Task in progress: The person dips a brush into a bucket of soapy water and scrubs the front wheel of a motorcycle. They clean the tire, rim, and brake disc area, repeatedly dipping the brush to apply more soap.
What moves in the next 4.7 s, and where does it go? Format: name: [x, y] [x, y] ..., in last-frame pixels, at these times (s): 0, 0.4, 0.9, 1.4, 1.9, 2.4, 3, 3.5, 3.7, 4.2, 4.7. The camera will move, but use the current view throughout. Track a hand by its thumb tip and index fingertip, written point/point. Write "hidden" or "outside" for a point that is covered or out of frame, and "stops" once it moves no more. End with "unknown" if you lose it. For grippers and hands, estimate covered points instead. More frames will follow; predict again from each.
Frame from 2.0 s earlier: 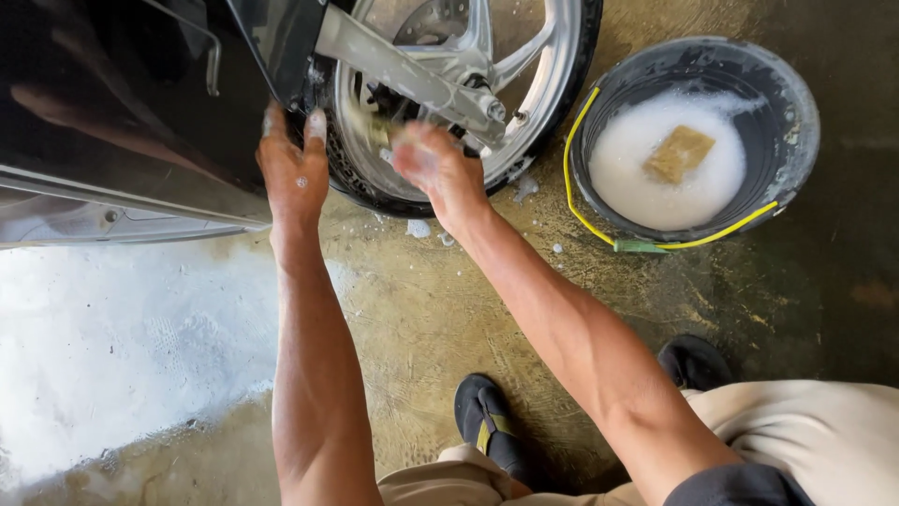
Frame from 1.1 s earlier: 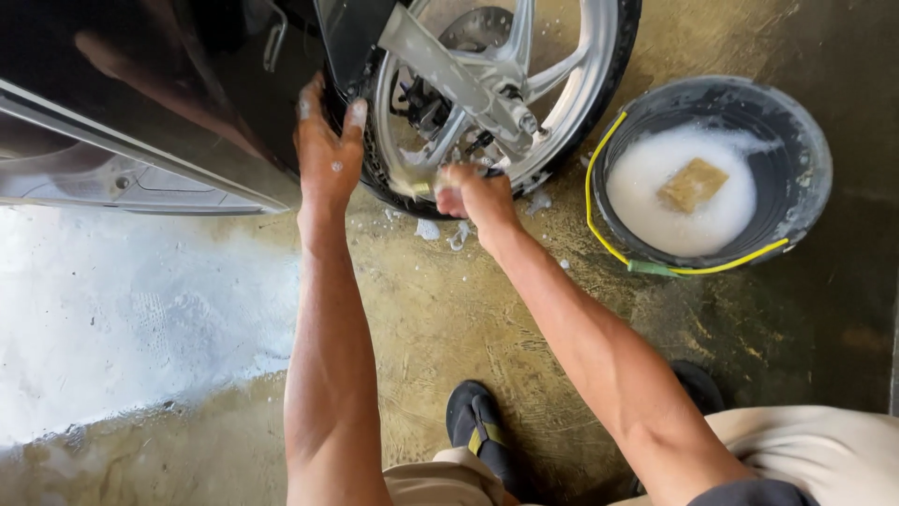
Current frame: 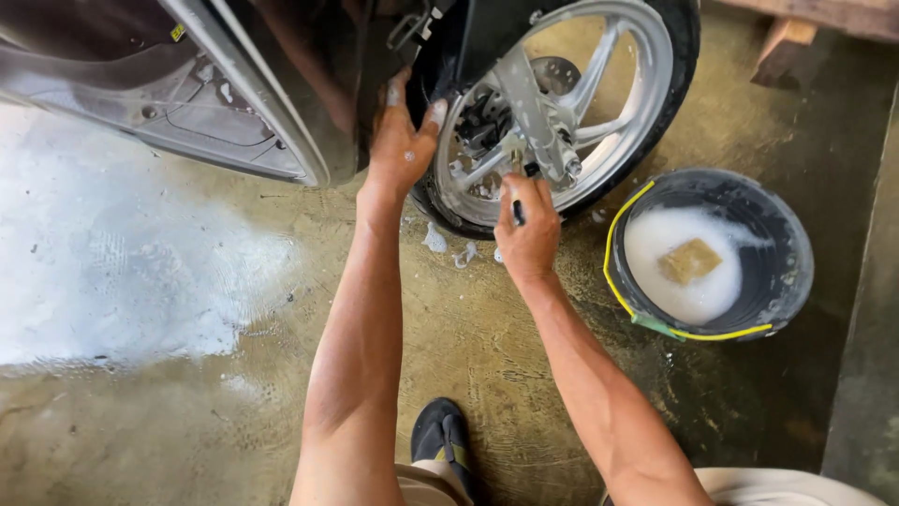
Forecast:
paintbrush with black-tipped handle: [515, 183] [470, 188] [468, 179] [467, 165] [480, 151] [482, 147] [469, 144] [462, 159] [469, 159] [483, 170] [483, 178]
right hand: [500, 193]/[501, 184] [468, 193]/[466, 183] [467, 190]/[455, 177] [460, 171]/[451, 160] [472, 169]/[465, 151] [470, 158]/[471, 132] [461, 157]/[456, 124] [460, 174]/[457, 150] [467, 176]/[465, 170] [478, 169]/[477, 155] [477, 170]/[479, 163]

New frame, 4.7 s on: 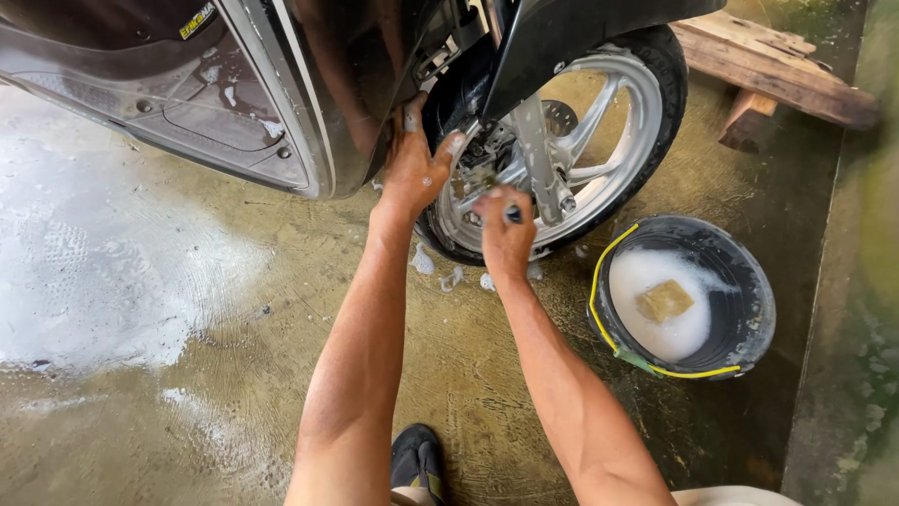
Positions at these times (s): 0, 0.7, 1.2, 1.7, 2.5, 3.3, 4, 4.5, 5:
paintbrush with black-tipped handle: [497, 201] [494, 201] [488, 199] [480, 207] [477, 210] [494, 201] [477, 204] [480, 204] [486, 204]
right hand: [494, 193]/[494, 187] [490, 197]/[493, 188] [485, 204]/[489, 191] [475, 208]/[481, 195] [472, 212]/[477, 199] [476, 207]/[480, 196] [468, 209]/[473, 195] [471, 209]/[476, 192] [480, 202]/[479, 187]

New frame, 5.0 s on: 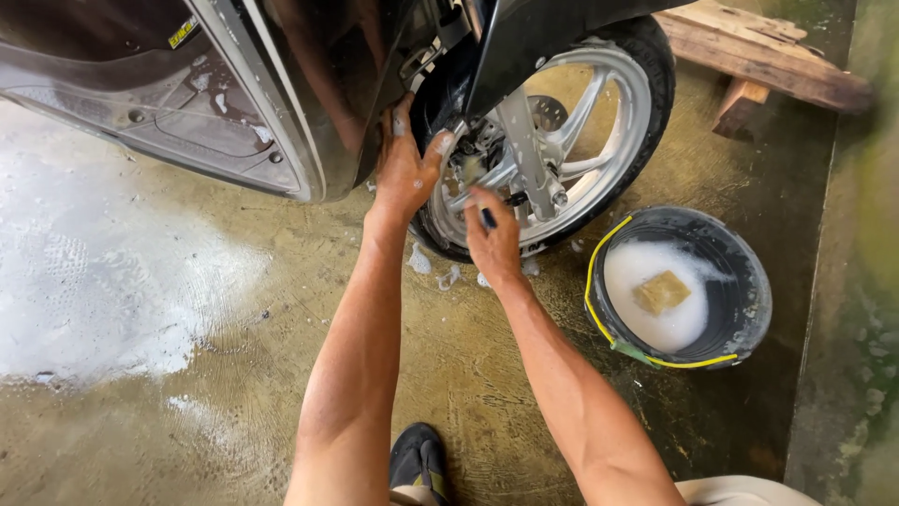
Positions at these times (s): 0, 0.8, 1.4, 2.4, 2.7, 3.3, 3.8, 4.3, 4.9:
paintbrush with black-tipped handle: [478, 204] [479, 208] [479, 193] [466, 215] [461, 235] [488, 185] [477, 228] [490, 192] [529, 176]
left hand: [447, 134]/[409, 96] [446, 134]/[411, 96] [442, 135]/[411, 100] [436, 139]/[419, 103] [437, 125]/[419, 92] [441, 124]/[420, 101] [437, 123]/[426, 92] [444, 135]/[433, 103] [500, 82]/[496, 21]
right hand: [471, 202]/[469, 187] [481, 197]/[467, 195] [479, 187]/[467, 179] [470, 224]/[457, 215] [471, 244]/[453, 237] [486, 209]/[474, 198] [484, 234]/[470, 229] [488, 210]/[478, 202] [532, 193]/[516, 180]

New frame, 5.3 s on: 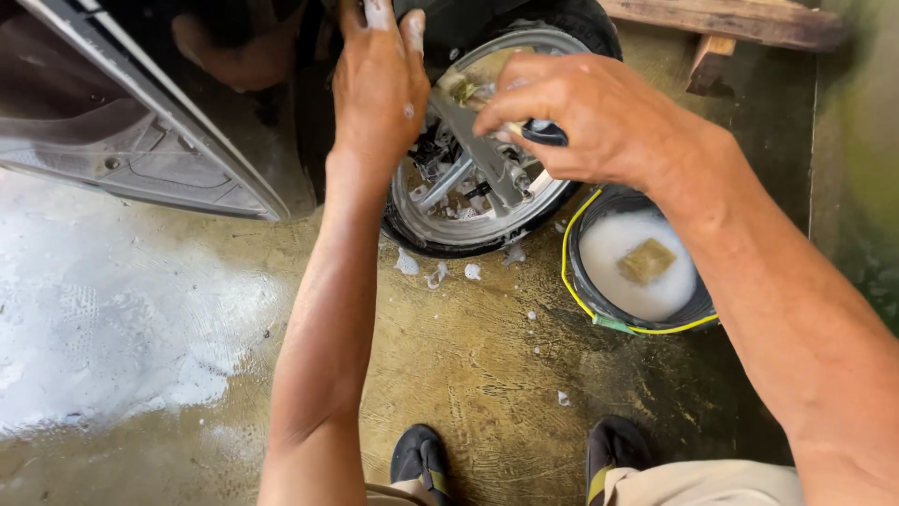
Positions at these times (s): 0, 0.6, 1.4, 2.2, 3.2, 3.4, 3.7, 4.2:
paintbrush with black-tipped handle: [503, 112] [527, 113] [529, 165] [517, 152] [553, 125] [546, 142] [540, 135] [533, 115]
left hand: [414, 29]/outside [441, 15]/outside [439, 3]/outside outside outside [434, 5]/outside [434, 13]/outside [431, 15]/outside
right hand: [518, 143]/[487, 132] [537, 132]/[515, 124] [541, 179]/[522, 179] [526, 167]/[511, 165] [555, 123]/[545, 131] [548, 137]/[537, 139] [543, 127]/[531, 134] [535, 105]/[522, 111]

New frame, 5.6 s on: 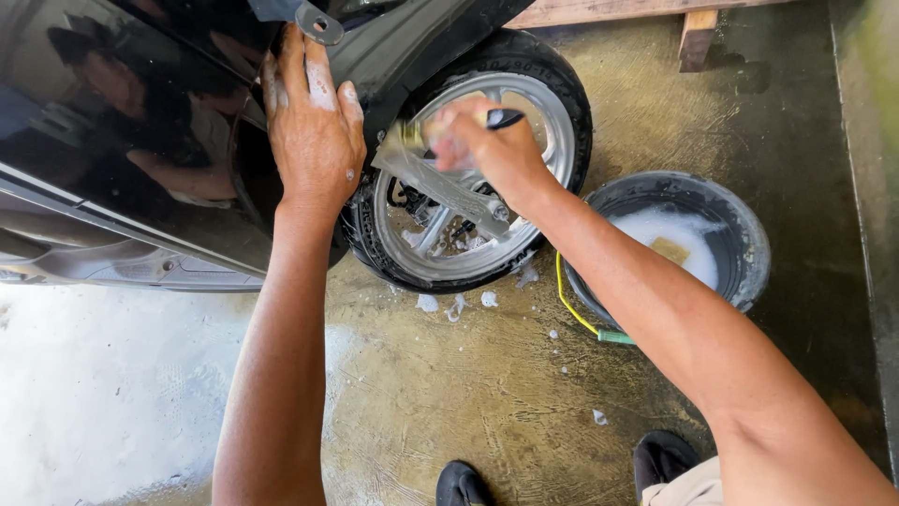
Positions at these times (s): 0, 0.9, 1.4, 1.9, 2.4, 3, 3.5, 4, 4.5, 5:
paintbrush with black-tipped handle: [452, 128] [451, 123] [454, 128] [455, 117] [449, 134] [449, 151] [455, 134] [444, 145] [445, 141] [458, 139]
left hand: [344, 90]/[312, 33] [343, 105]/[302, 45] [347, 145]/[343, 135] [336, 146]/[335, 152] [337, 149]/[328, 146] [261, 109]/[295, 105] [279, 111]/[284, 90] [284, 116]/[293, 99] [290, 119]/[279, 100] [265, 112]/[280, 99]
right hand: [449, 122]/[441, 119] [444, 130]/[443, 123] [448, 137]/[445, 128] [453, 126]/[450, 123] [451, 138]/[447, 133] [445, 149]/[444, 148] [446, 135]/[443, 133] [440, 135]/[441, 132] [442, 146]/[442, 139] [455, 138]/[452, 133]

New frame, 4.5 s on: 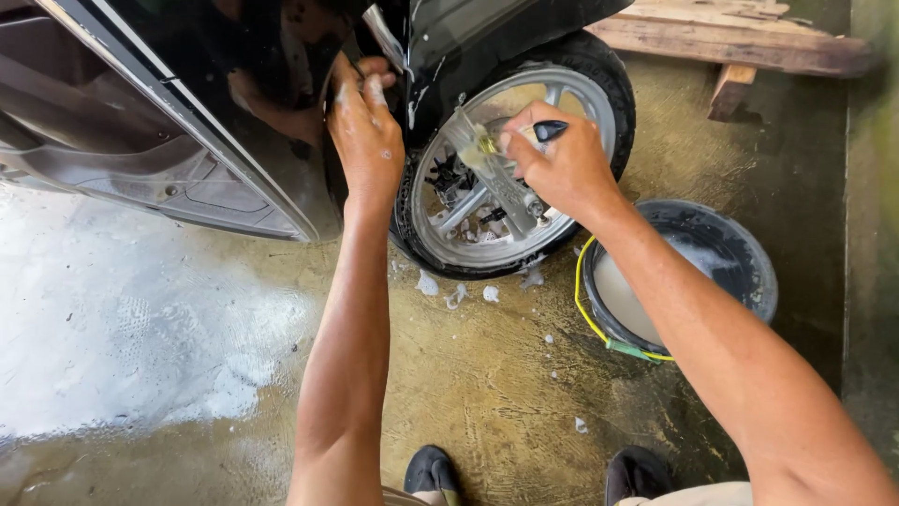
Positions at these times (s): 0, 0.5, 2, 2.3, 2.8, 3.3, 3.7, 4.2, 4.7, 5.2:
paintbrush with black-tipped handle: [510, 139] [521, 140] [516, 155] [524, 157] [526, 136] [523, 149] [517, 132] [522, 145] [538, 173] [538, 176]
left hand: [370, 81]/[362, 60] [352, 67]/[365, 59] [401, 153]/[380, 126] [399, 157]/[376, 121] [400, 151]/[373, 120] [396, 152]/[369, 120] [397, 155]/[365, 141] [395, 165]/[384, 157] [397, 160]/[386, 156] [398, 157]/[386, 154]
right hand: [506, 143]/[506, 137] [520, 139]/[517, 134] [517, 150]/[509, 148] [521, 152]/[518, 146] [531, 137]/[523, 136] [531, 138]/[524, 142] [521, 122]/[526, 108] [530, 139]/[533, 133] [539, 160]/[537, 162] [534, 162]/[530, 165]

